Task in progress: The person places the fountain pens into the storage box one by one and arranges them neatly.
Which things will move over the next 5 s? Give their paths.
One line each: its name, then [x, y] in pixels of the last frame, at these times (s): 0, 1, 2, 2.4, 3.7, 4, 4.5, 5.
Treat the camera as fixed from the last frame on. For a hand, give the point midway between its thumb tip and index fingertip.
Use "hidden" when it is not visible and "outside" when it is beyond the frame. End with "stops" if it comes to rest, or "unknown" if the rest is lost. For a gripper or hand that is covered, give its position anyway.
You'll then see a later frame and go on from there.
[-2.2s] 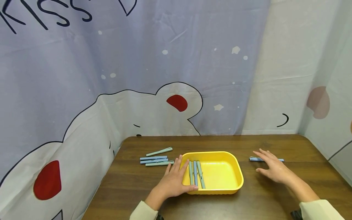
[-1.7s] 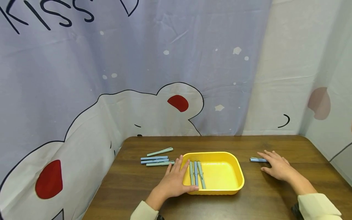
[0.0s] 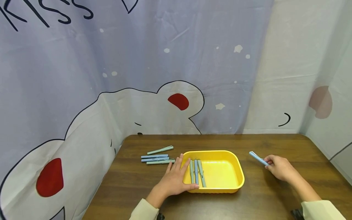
blue fountain pen: [263, 162] [248, 165] [229, 165] [223, 164] [210, 170] [209, 172] stops
right hand: [262, 163] [242, 162] [224, 163] [219, 161] [206, 169] [205, 170] [204, 173] [204, 174]

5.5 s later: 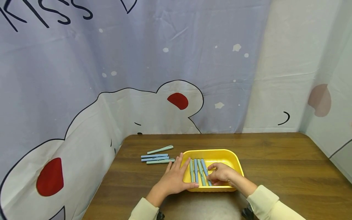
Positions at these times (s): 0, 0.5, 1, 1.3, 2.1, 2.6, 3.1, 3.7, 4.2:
right hand: [205, 174] [211, 167] [218, 160] [224, 158] [227, 163] [226, 167] [224, 169] stops

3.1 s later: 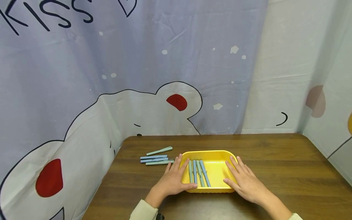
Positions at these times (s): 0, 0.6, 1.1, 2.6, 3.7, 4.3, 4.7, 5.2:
green fountain pen: [159, 163] [159, 163] [159, 163] [160, 162] [162, 166] [170, 166] [181, 167] [194, 166]
left hand: [191, 170] [179, 163] [168, 163] [159, 164] [158, 168] [170, 165] [181, 167] [195, 163]

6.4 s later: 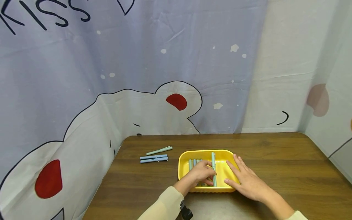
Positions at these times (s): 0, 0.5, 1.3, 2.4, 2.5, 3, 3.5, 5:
green fountain pen: [214, 169] [220, 171] [226, 172] stops
left hand: [213, 169] [219, 169] [224, 172] [218, 165] [217, 163] [204, 158] [184, 156] [153, 161]

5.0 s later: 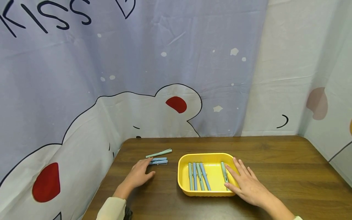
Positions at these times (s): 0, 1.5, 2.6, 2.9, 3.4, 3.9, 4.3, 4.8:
blue fountain pen: [153, 163] [157, 169] [165, 167] [170, 167] [179, 167] [190, 168] [199, 168] [208, 171]
left hand: [153, 163] [156, 168] [165, 166] [169, 165] [179, 163] [190, 164] [199, 165] [207, 167]

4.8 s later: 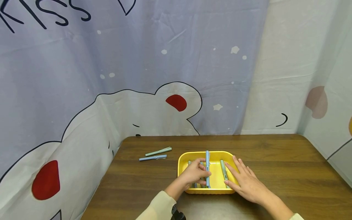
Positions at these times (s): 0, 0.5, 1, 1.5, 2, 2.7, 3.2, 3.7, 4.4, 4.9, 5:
blue fountain pen: [208, 169] [213, 171] [217, 172] [219, 174] stops
left hand: [207, 165] [212, 169] [216, 170] [218, 173] [221, 178] [216, 171] [209, 166] [196, 160] [171, 154] [161, 155] [159, 155]

